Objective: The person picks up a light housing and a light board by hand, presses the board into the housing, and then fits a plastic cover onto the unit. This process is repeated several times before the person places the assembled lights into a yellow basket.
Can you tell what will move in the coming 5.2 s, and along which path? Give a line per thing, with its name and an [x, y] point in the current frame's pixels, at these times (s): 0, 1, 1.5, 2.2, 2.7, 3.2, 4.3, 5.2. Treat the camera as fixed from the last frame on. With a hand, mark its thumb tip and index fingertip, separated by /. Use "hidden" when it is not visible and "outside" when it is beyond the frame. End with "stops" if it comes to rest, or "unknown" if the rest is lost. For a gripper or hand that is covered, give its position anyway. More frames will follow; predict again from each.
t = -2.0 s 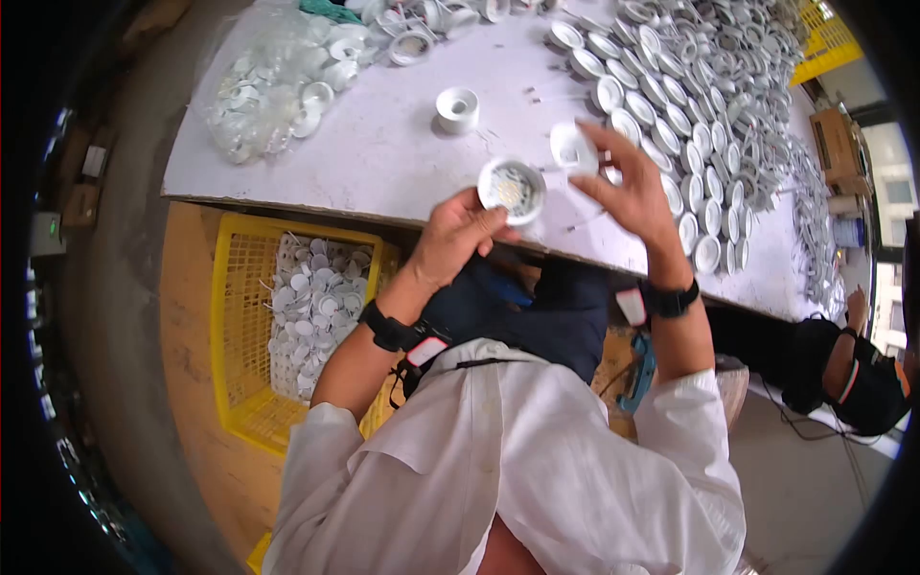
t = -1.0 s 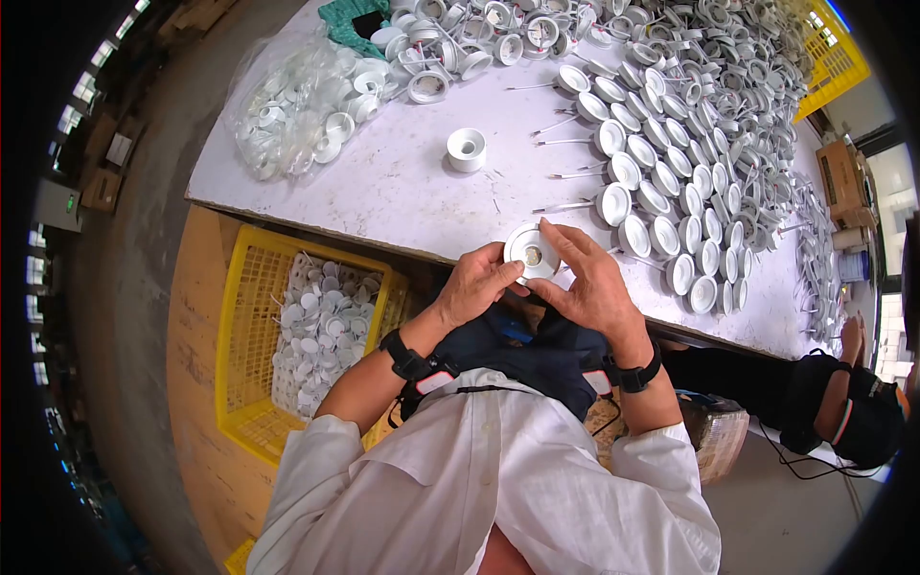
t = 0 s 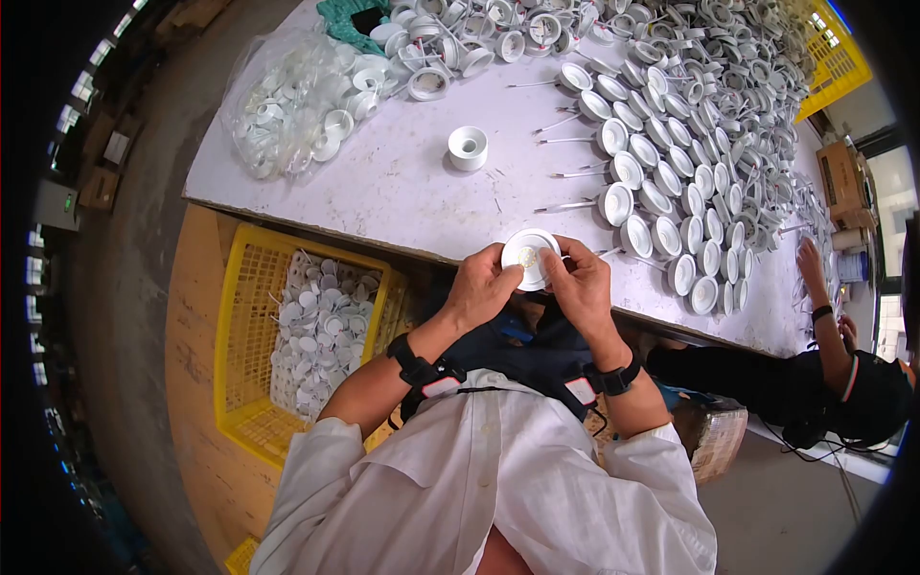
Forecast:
white round light housing with wire: [530, 259] [533, 258] [544, 258] [650, 159] [663, 185] [740, 158] hidden hidden
white plastic reflector cover: [530, 260] [533, 259] [579, 222] [654, 160] [666, 185] [740, 158] hidden hidden
left hand: [518, 267]/[521, 258] [523, 268]/[527, 260] [533, 277]/[529, 279] [603, 402]/[617, 375] [508, 300]/[525, 282] [419, 225]/[424, 226] [418, 228]/[425, 219] [404, 183]/[449, 168]
right hand: [544, 252]/[545, 243] [548, 264]/[555, 241] [533, 297]/[544, 244] [633, 178]/[659, 139] [651, 203]/[670, 159] [730, 151]/[744, 153] [579, 47]/[588, 36] [520, 114]/[502, 121]

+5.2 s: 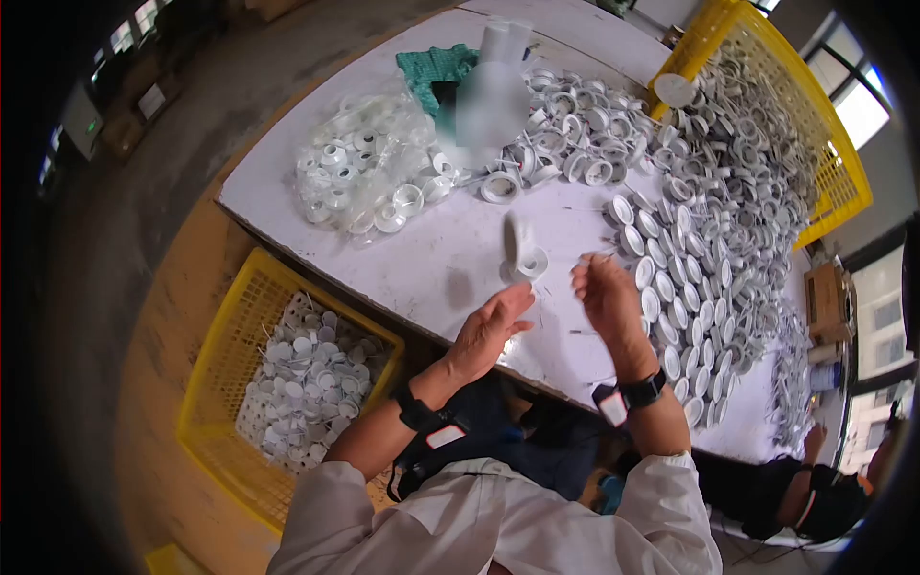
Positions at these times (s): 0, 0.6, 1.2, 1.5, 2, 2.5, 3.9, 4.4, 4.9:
white round light housing with wire: [515, 240] [433, 317] [474, 346] [514, 346] [541, 360] [545, 360] [562, 373] [575, 378] [667, 329]
white plastic reflector cover: [532, 262] [532, 262] [542, 257] [558, 317] [610, 351] [609, 367] [560, 374] [573, 377] [666, 329]
left hand: [499, 299]/[528, 289] [405, 340]/[441, 317] [466, 366]/[470, 353] [508, 362]/[508, 343] [540, 367]/[543, 352] [552, 369]/[550, 347] [554, 379]/[554, 367] [562, 389]/[567, 375] [559, 353]/[562, 353]
right hand: [598, 257]/[582, 259] [515, 322]/[519, 302] [533, 272]/[555, 242] [554, 340]/[567, 297] [598, 377]/[622, 333] [598, 392]/[624, 345] [574, 369]/[572, 358] [570, 406]/[591, 357] [652, 344]/[671, 314]

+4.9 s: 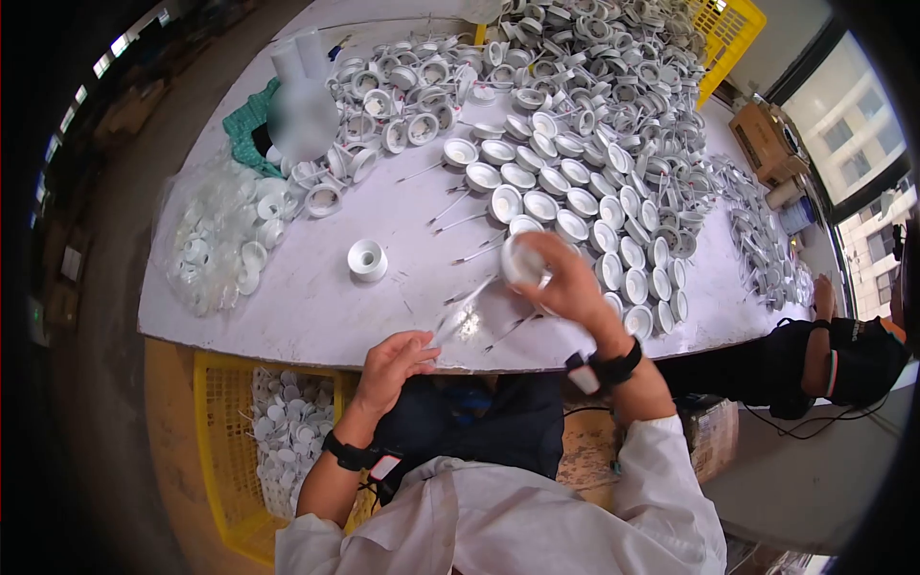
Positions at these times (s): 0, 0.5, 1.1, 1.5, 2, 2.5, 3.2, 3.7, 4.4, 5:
white round light housing with wire: [525, 260] [635, 192] hidden hidden hidden hidden hidden hidden hidden hidden
white plastic reflector cover: [526, 260] [635, 192] hidden hidden hidden hidden hidden hidden hidden hidden
white round light housing with wire: [362, 165] [362, 165] [362, 165] [360, 166] [395, 175] [349, 370] [355, 374] [352, 367] [379, 357] [386, 364]
white plastic reflector cover: [365, 257] [365, 257] [365, 257] [365, 257] [365, 257] [365, 257] [366, 255] [369, 244] [414, 324] [419, 350]
left hand: [412, 340]/[426, 334] [409, 362]/[417, 356] [394, 362]/[402, 355] [353, 389]/[359, 378] [351, 360]/[337, 335] [352, 395]/[350, 379] [352, 397]/[356, 385] [347, 388]/[354, 372] [378, 361]/[376, 350] [395, 366]/[387, 353]
right hand: [514, 285]/[522, 241] [625, 193]/[642, 185] [530, 128]/[534, 124] [350, 181]/[372, 143] [389, 197]/[410, 138] [375, 360]/[351, 308] [362, 276]/[366, 235] [366, 262]/[371, 226] [417, 354]/[408, 301] [422, 379]/[412, 325]

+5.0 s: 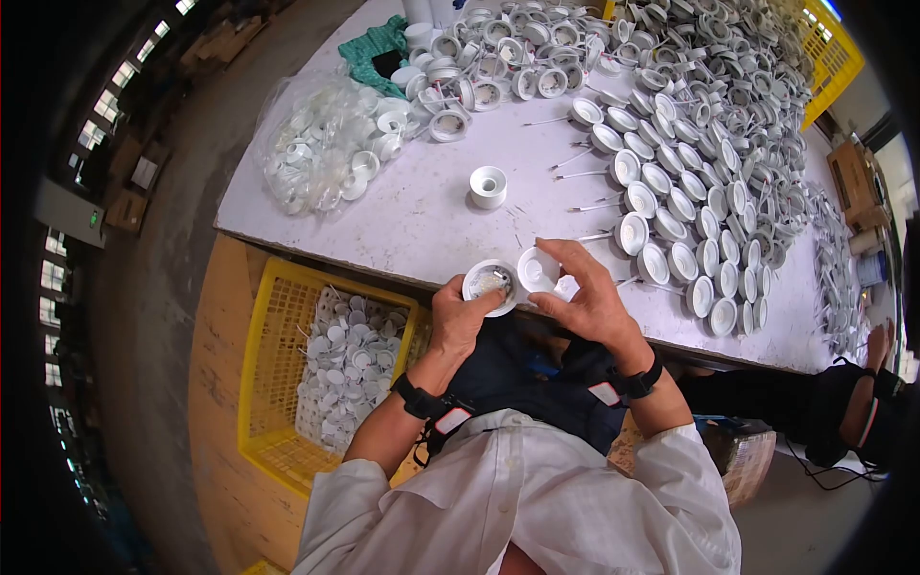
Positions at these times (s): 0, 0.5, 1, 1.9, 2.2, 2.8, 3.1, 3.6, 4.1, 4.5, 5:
white round light housing with wire: [490, 287] [500, 288] [507, 293] [551, 274] [632, 242] [755, 222] [751, 216] hidden hidden hidden hidden
white plastic reflector cover: [539, 270] [502, 287] [507, 294] [551, 274] [632, 243] [755, 222] [751, 216] hidden hidden hidden hidden
white round light housing with wire: [450, 124] [450, 124] [450, 124] [450, 124] [450, 124] [450, 124] [450, 124] [450, 124] [447, 127] [464, 122] [485, 227]
left hand: [500, 290]/[493, 276] [486, 286]/[496, 288] [496, 296]/[496, 286] [543, 291]/[542, 292] [562, 265]/[566, 264] [541, 280]/[546, 280] [530, 286]/[535, 285] [495, 289]/[502, 285] [440, 310]/[446, 305] [428, 263]/[426, 244] [492, 266]/[478, 230]
right hand: [535, 301]/[541, 243] [508, 316]/[507, 253] [518, 285]/[517, 273] [549, 303]/[551, 245] [622, 270]/[633, 216] [750, 226]/[761, 215] [747, 223]/[757, 218] [591, 116]/[592, 111] [461, 124]/[473, 123] [482, 116]/[490, 121] [506, 212]/[508, 210]

